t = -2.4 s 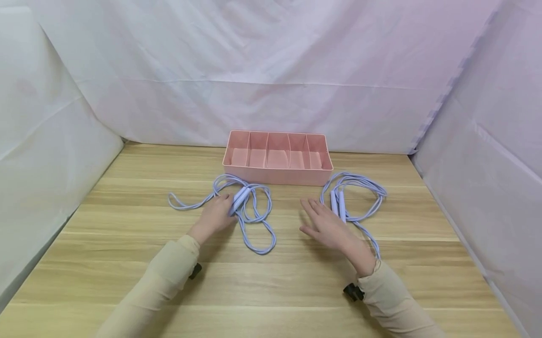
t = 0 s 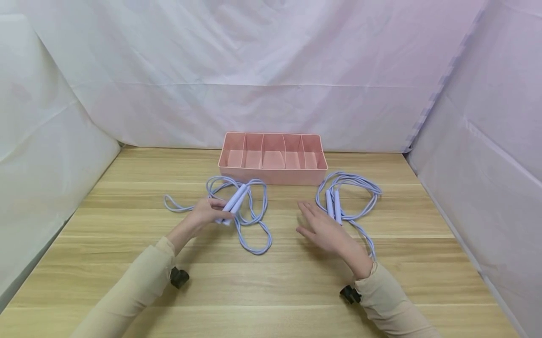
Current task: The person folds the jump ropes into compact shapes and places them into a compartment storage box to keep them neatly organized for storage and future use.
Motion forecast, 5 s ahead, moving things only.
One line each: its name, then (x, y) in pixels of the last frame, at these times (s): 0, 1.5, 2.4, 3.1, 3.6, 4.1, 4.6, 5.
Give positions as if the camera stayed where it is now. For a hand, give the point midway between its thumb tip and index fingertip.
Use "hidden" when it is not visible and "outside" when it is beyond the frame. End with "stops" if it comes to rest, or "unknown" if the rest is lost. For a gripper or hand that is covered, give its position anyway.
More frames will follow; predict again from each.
light blue jump rope: (235, 202) (244, 187) (236, 165) (232, 165) (244, 183) (251, 188) (251, 204) (258, 209)
left hand: (232, 214) (242, 199) (238, 175) (234, 173) (246, 190) (250, 197) (255, 211) (253, 219)
right hand: (299, 215) (267, 184) (271, 187) (273, 185) (260, 202) (257, 210) (256, 210) (259, 204)

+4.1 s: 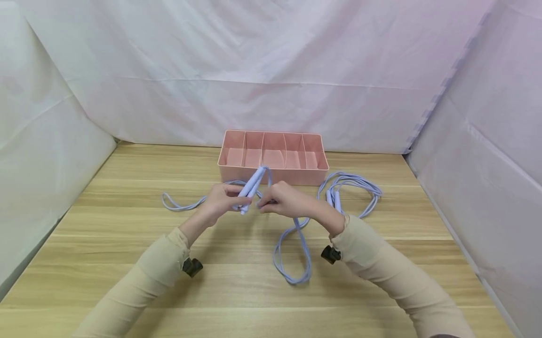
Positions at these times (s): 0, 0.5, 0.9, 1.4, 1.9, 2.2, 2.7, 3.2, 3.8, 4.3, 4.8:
light blue jump rope: (252, 188) (253, 205) (259, 210) (262, 217) (264, 213) (266, 211) (266, 208) (266, 206) (264, 198) (258, 196) (244, 188)
left hand: (250, 197) (256, 212) (254, 219) (254, 227) (257, 222) (259, 222) (259, 218) (258, 215) (256, 205) (252, 203) (236, 195)
right hand: (258, 211) (257, 211) (260, 205) (261, 202) (257, 198) (257, 198) (259, 195) (260, 198) (261, 197) (261, 199) (270, 199)

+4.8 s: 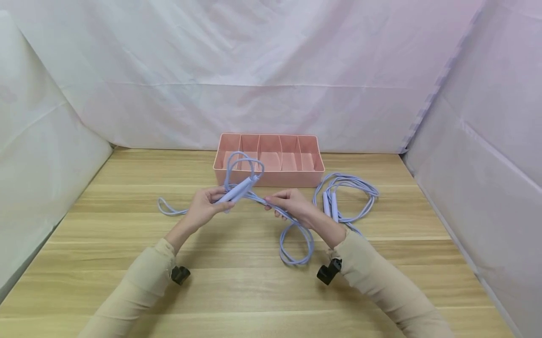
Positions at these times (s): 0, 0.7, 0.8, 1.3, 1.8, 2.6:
light blue jump rope: (240, 191) (230, 182) (229, 181) (229, 177) (232, 180) (249, 204)
left hand: (232, 198) (223, 190) (222, 189) (221, 185) (226, 188) (240, 213)
right hand: (265, 201) (276, 205) (277, 206) (281, 207) (283, 211) (269, 194)

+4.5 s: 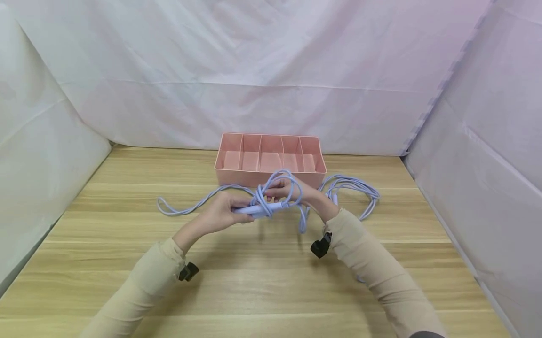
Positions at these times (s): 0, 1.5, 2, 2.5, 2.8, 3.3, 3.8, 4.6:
light blue jump rope: (263, 207) (242, 182) (227, 171) (215, 167) (210, 169) (216, 172) (231, 183) (246, 205)
left hand: (256, 216) (236, 193) (223, 181) (212, 177) (206, 178) (210, 182) (224, 194) (237, 211)
right hand: (262, 195) (254, 212) (258, 212) (261, 219) (266, 226) (258, 224) (246, 222) (247, 198)

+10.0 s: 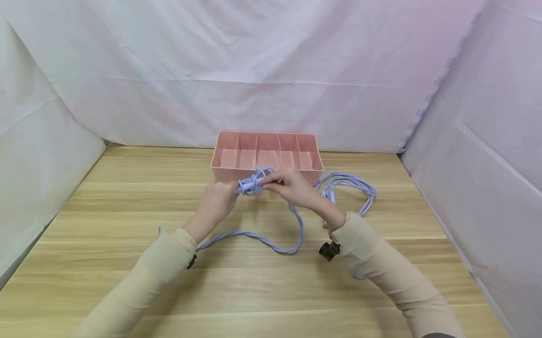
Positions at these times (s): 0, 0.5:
light blue jump rope: (251, 185) (259, 201)

